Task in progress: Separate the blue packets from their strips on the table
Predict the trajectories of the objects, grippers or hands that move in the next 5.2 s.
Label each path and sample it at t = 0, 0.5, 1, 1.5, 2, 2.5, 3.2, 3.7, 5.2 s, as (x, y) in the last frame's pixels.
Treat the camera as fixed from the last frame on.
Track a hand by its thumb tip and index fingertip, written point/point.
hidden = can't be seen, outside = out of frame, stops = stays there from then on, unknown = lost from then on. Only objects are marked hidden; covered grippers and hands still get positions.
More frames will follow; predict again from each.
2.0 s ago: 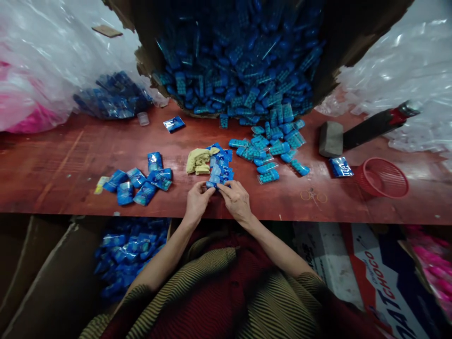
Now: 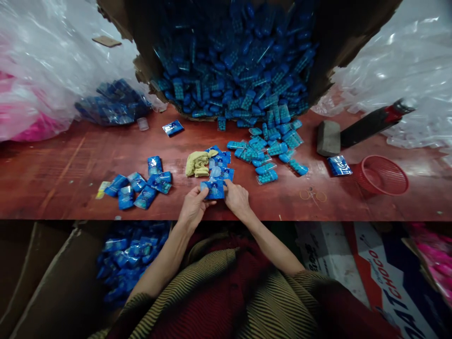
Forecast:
blue printed plastic sleeve: (213, 190) (216, 188) (218, 188) (216, 188) (219, 190) (220, 190) (226, 195) (227, 194) (222, 191)
small blue candy bottle: (265, 169) (265, 169) (265, 169) (265, 169) (265, 169) (265, 169) (265, 169) (265, 169) (245, 183)
left hand: (209, 187)/(204, 190) (216, 184)/(210, 187) (218, 186)/(213, 186) (220, 186)/(217, 186) (217, 187)/(215, 192) (214, 190)/(215, 195) (220, 191)/(218, 197) (222, 192)/(221, 196) (216, 190)/(216, 195)
right hand: (224, 187)/(223, 183) (226, 184)/(223, 181) (220, 185)/(219, 190) (220, 186)/(221, 193) (236, 180)/(236, 181) (250, 174)/(254, 169) (233, 193)/(225, 174) (233, 190)/(225, 178) (254, 181)/(245, 171)

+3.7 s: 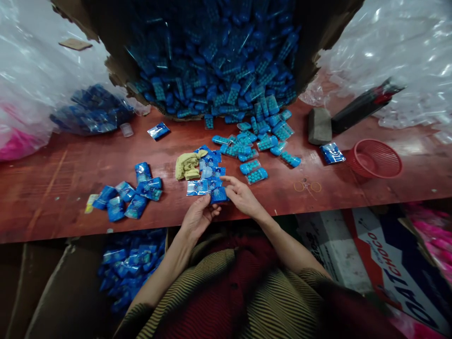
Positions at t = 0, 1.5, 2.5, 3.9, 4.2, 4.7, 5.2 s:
blue printed plastic sleeve: (218, 195) (214, 192) (211, 195) (220, 200) (220, 200) (214, 201) (91, 198)
small blue candy bottle: (250, 167) (233, 183) (218, 200) (222, 204) (222, 203) (216, 204) (90, 200)
left hand: (213, 193)/(214, 198) (208, 192)/(209, 197) (205, 189)/(207, 190) (217, 197)/(222, 197) (218, 198)/(222, 199) (215, 200)/(220, 197) (133, 193)/(149, 187)
right hand: (224, 191)/(216, 179) (244, 180)/(235, 170) (223, 212)/(219, 199) (221, 213)/(215, 188) (221, 213)/(218, 184) (216, 209)/(216, 186) (203, 192)/(201, 186)

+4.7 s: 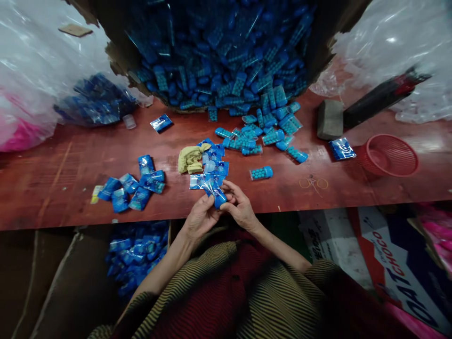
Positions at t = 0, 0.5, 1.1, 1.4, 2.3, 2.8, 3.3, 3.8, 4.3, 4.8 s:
blue printed plastic sleeve: (217, 196) (95, 188) stops
small blue candy bottle: (219, 199) (94, 190) stops
blue printed plastic sleeve: (198, 182) (198, 182) (200, 183) (209, 182) (212, 182) (216, 184) (219, 185) (216, 184) (223, 188) (217, 188)
left hand: (217, 195)/(223, 191) (136, 185)/(151, 179) (203, 182)/(200, 184) (209, 183)/(205, 182) (216, 178)/(212, 184) (217, 177)/(212, 186) (216, 181)/(218, 187) (212, 181)/(213, 185) (218, 186)/(216, 192) (212, 183)/(212, 189)
right hand: (218, 204)/(219, 180) (206, 186)/(203, 180) (207, 184)/(204, 180) (210, 181)/(211, 180) (215, 178)/(217, 185) (218, 178)/(220, 188) (221, 179)/(225, 193) (220, 186)/(219, 176) (226, 188)/(220, 174) (254, 180)/(250, 170)

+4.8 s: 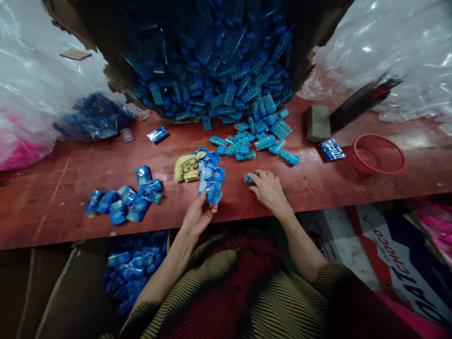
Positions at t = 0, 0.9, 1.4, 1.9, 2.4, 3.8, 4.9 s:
blue printed plastic sleeve: (213, 195) (213, 195) (214, 195) (216, 195) (215, 197) (218, 200) (222, 200)
small blue candy bottle: (252, 178) (235, 197) (233, 197) (223, 196) (219, 200) (220, 205) (225, 201)
left hand: (208, 189)/(209, 195) (208, 190)/(209, 193) (206, 190)/(209, 192) (211, 188)/(212, 189) (212, 189)/(213, 189) (216, 197)/(218, 194) (223, 201)/(228, 192)
right hand: (250, 185)/(245, 175) (232, 202)/(225, 194) (231, 201)/(223, 193) (220, 204)/(212, 194) (219, 205)/(217, 194) (218, 220)/(216, 183) (225, 211)/(222, 173)

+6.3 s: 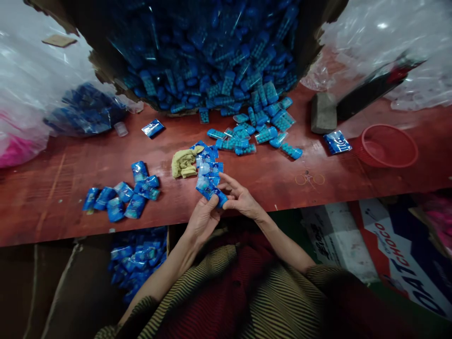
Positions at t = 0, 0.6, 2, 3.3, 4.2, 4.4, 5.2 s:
blue printed plastic sleeve: (218, 197) (217, 198) (217, 195) (131, 186) (118, 204) stops
small blue candy bottle: (220, 199) (220, 200) (220, 197) (131, 186) (118, 204) stops
left hand: (219, 194)/(224, 190) (224, 200)/(229, 196) (223, 200)/(229, 195) (127, 188)/(143, 182) (186, 181)/(183, 172) (181, 175)/(183, 171) (199, 181)/(200, 182)
right hand: (220, 208)/(216, 173) (226, 214)/(217, 178) (220, 212)/(218, 182) (194, 188)/(192, 172) (210, 187)/(210, 186) (212, 181)/(211, 172) (206, 182)/(206, 180)

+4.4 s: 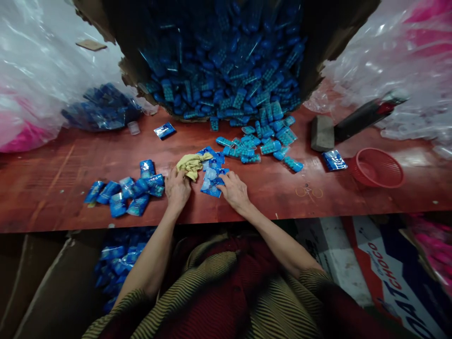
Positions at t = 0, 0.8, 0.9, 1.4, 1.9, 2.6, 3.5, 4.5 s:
blue printed plastic sleeve: (210, 188) (210, 186) (208, 186) (210, 184) (214, 186) (210, 179) (210, 183) (211, 190)
left hand: (188, 176)/(190, 173) (207, 184)/(206, 185) (206, 183)/(206, 187) (209, 184)/(207, 185) (212, 186)/(210, 189) (209, 181)/(209, 179) (212, 183)/(211, 182) (211, 185)/(208, 189)
right hand: (217, 185)/(218, 176) (213, 185)/(212, 183) (213, 186)/(212, 185) (211, 180)/(211, 185) (218, 175)/(220, 187) (218, 188)/(216, 182) (216, 178)/(214, 172) (211, 188)/(213, 194)

